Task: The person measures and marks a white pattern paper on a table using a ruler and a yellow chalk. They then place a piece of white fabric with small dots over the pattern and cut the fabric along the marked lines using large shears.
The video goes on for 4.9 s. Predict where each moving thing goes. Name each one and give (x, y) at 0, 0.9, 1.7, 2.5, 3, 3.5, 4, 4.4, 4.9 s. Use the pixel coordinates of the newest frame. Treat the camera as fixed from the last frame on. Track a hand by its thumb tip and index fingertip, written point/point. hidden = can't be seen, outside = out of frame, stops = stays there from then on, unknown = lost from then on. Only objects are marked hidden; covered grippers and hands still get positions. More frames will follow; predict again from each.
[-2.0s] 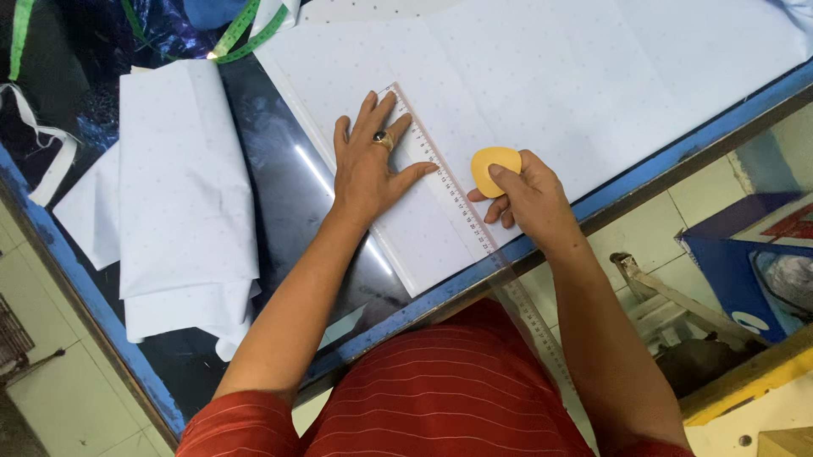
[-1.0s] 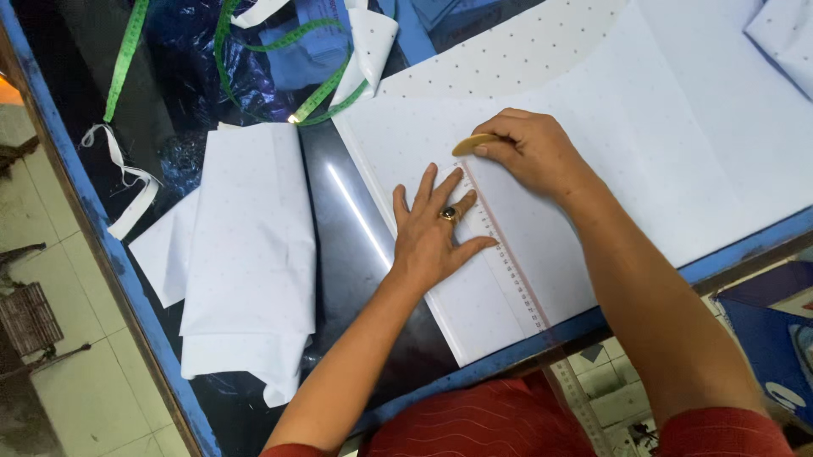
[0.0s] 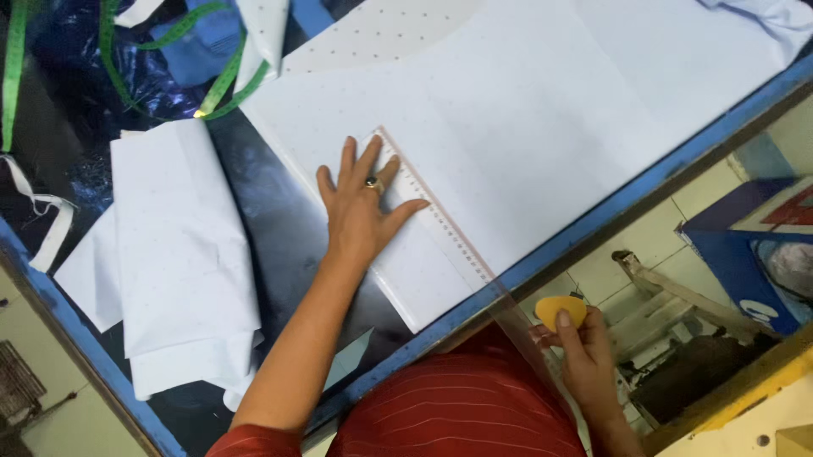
long clear plastic ruler: (493, 294) (531, 252) (541, 256) (520, 249) (514, 243) (528, 250) (506, 270) (347, 246) (351, 347)
yellow tailor's chalk: (560, 312) (598, 244) (598, 245) (431, 126) (394, 113) (584, 253) (594, 318) (520, 294) (469, 270)
left hand: (424, 211)/(394, 165) (424, 185)/(393, 156) (441, 194)/(396, 153) (443, 201)/(427, 182) (457, 205)/(426, 177) (456, 204)/(421, 177) (385, 224)/(375, 220) (314, 300)/(321, 296) (372, 345)/(381, 333)
right hand: (564, 321)/(559, 317) (602, 248)/(598, 247) (601, 254)/(592, 256) (427, 137)/(444, 136) (394, 127)/(410, 123) (586, 269)/(610, 276) (599, 320)/(592, 318) (525, 302)/(516, 293) (474, 278)/(456, 278)

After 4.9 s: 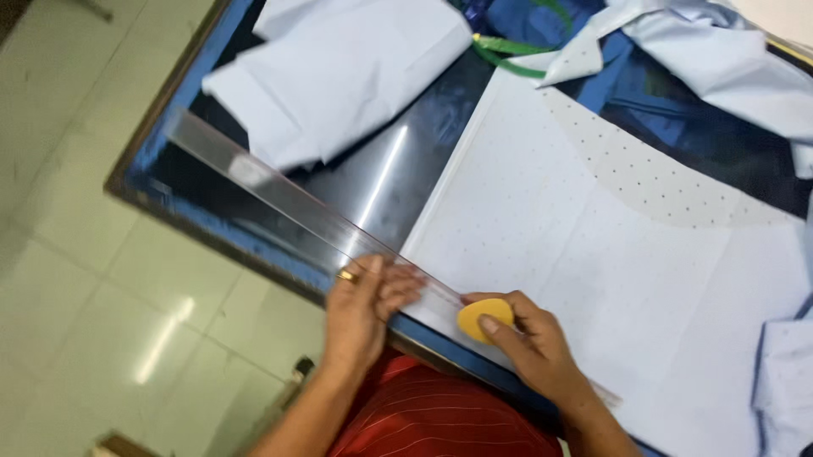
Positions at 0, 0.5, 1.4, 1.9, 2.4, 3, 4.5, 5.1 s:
long clear plastic ruler: (368, 249) (326, 375) (449, 338) (447, 344) (443, 347) (382, 309) (382, 300) (319, 278)
yellow tailor's chalk: (485, 319) (578, 252) (542, 234) (536, 235) (539, 234) (545, 233) (490, 160) (598, 159)
left hand: (379, 266)/(389, 270) (330, 360)/(315, 333) (450, 354)/(447, 361) (458, 360)/(443, 335) (458, 353)/(434, 327) (399, 318)/(378, 297) (395, 323)/(377, 300) (317, 281)/(309, 268)
right hand: (484, 326)/(470, 311) (573, 267)/(574, 253) (540, 245)/(541, 225) (534, 242)/(538, 223) (538, 243)/(539, 219) (543, 240)/(549, 221) (490, 165)/(497, 168) (597, 171)/(607, 176)

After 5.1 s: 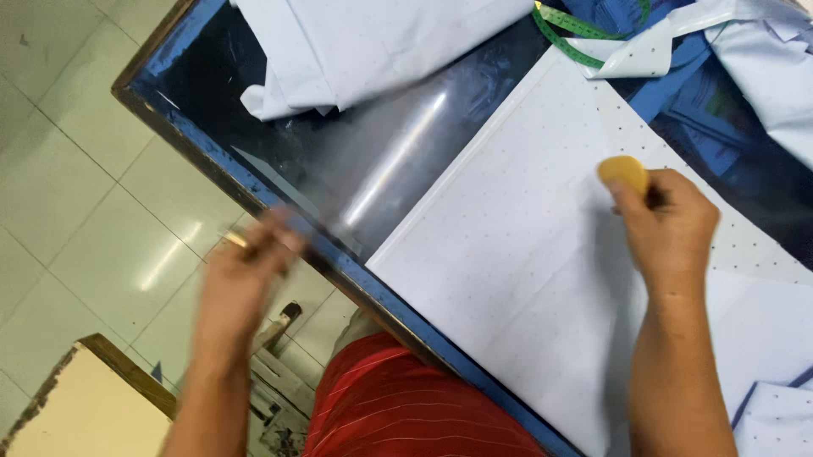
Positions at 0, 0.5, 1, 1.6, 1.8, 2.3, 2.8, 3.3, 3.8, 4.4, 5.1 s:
long clear plastic ruler: (299, 235) (420, 139) (413, 123) (407, 122) (405, 115) (418, 99) (429, 123) hidden hidden (710, 313) (710, 313)
yellow tailor's chalk: (622, 175) (591, 187) (595, 185) (578, 185) (561, 178) (520, 151) (504, 200) hidden hidden (691, 371) (691, 371)
cut piece of white dotted fabric: (362, 44) (362, 44) (362, 44) (362, 44) (362, 44) (362, 44) (362, 44) (362, 44) (395, 19) outside (450, 121)
left hand: (294, 238)/(293, 222) (413, 134)/(390, 136) (383, 118)/(358, 125) (372, 117)/(349, 118) (381, 108)/(361, 111) (393, 86)/(369, 86) (426, 140)/(404, 126) (477, 246)/(468, 190) (287, 14)/(287, 36) (361, 58)/(341, 58) (397, 208)/(445, 185)
right hand: (617, 188)/(627, 196) (581, 200)/(589, 199) (588, 196)/(588, 196) (573, 194)/(572, 192) (555, 189)/(556, 185) (512, 163)/(515, 161) (504, 222)/(505, 224) unknown

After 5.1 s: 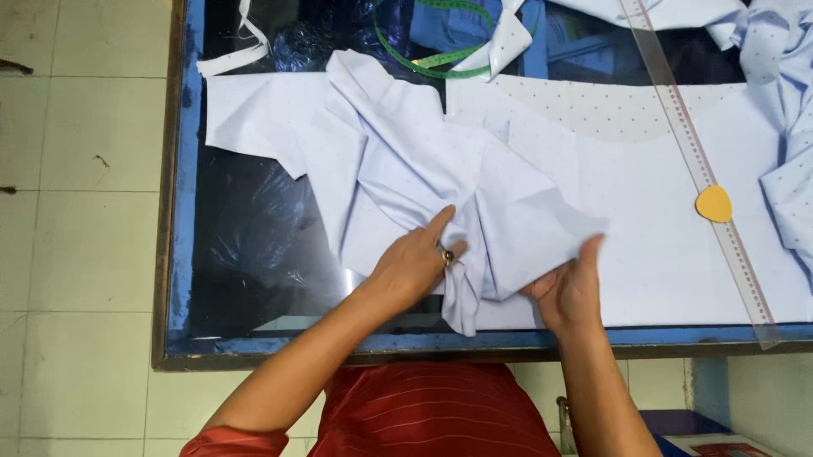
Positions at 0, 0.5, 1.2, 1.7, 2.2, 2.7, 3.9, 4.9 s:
cut piece of white dotted fabric: (413, 178) (412, 194) (432, 112) (363, 199) (347, 217) (336, 215) (355, 219) (359, 220)
left hand: (439, 269)/(460, 225) (217, 129)/(212, 130) (260, 119)/(258, 112) (288, 291)/(295, 285) (267, 333)/(275, 316) (437, 229)/(431, 223) (373, 299)/(357, 250) (461, 347)/(461, 340)
right hand: (599, 235)/(540, 228) (605, 243)/(610, 223) (619, 118)/(606, 117) (485, 294)/(513, 258) (481, 305)/(481, 288) (480, 282)/(493, 262) (477, 299)/(488, 256) (497, 323)/(491, 312)

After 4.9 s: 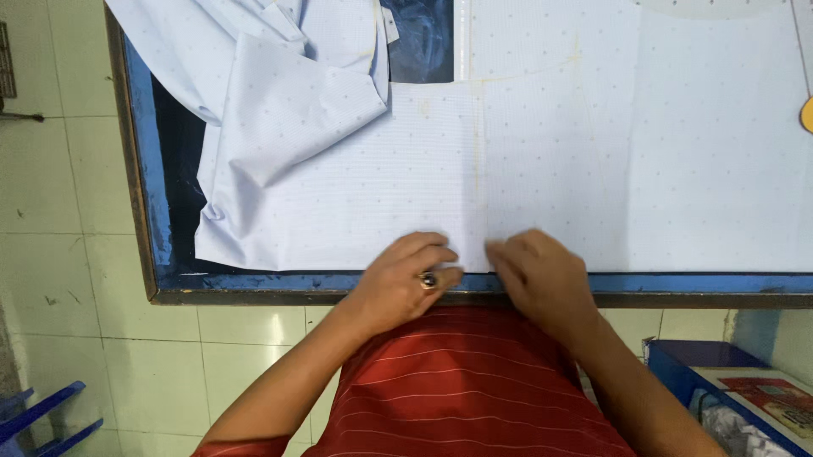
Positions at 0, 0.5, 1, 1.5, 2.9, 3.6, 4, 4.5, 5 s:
left hand: (454, 287)/(455, 279) (469, 277)/(465, 277) (441, 168)/(439, 167) (448, 117)/(440, 102) (462, 176)/(457, 171) (467, 283)/(460, 273) (445, 156)/(441, 142) (445, 132)/(439, 133) (468, 285)/(467, 277)
right hand: (497, 261)/(492, 249) (485, 279)/(483, 278) (480, 287)/(475, 280) (480, 287)/(475, 280) (481, 286)/(481, 275) stops

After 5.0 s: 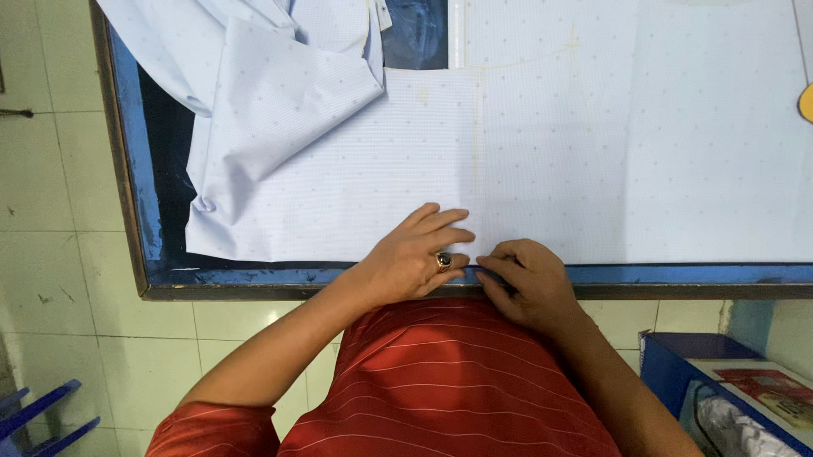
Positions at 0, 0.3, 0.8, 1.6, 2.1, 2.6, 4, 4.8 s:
long clear plastic ruler: (804, 48) (804, 48) (804, 48) (804, 48) (804, 48) (804, 48) (804, 48) outside
yellow tailor's chalk: (807, 103) (807, 103) (807, 103) (807, 103) outside outside hidden outside
cut piece of white dotted fabric: (309, 129) (306, 132) (308, 130) (307, 121) (299, 119) (299, 119) (288, 127) outside
left hand: (464, 277)/(463, 269) (465, 273)/(461, 269) (464, 274)/(459, 272) (482, 142)/(477, 105) (471, 112)/(468, 116) (457, 110)/(472, 94) (421, 128)/(407, 124) (327, 12)/outside
right hand: (483, 275)/(478, 266) (482, 277)/(479, 268) (484, 275)/(479, 267) (472, 281)/(478, 275) outside (793, 85)/(804, 88) outside outside

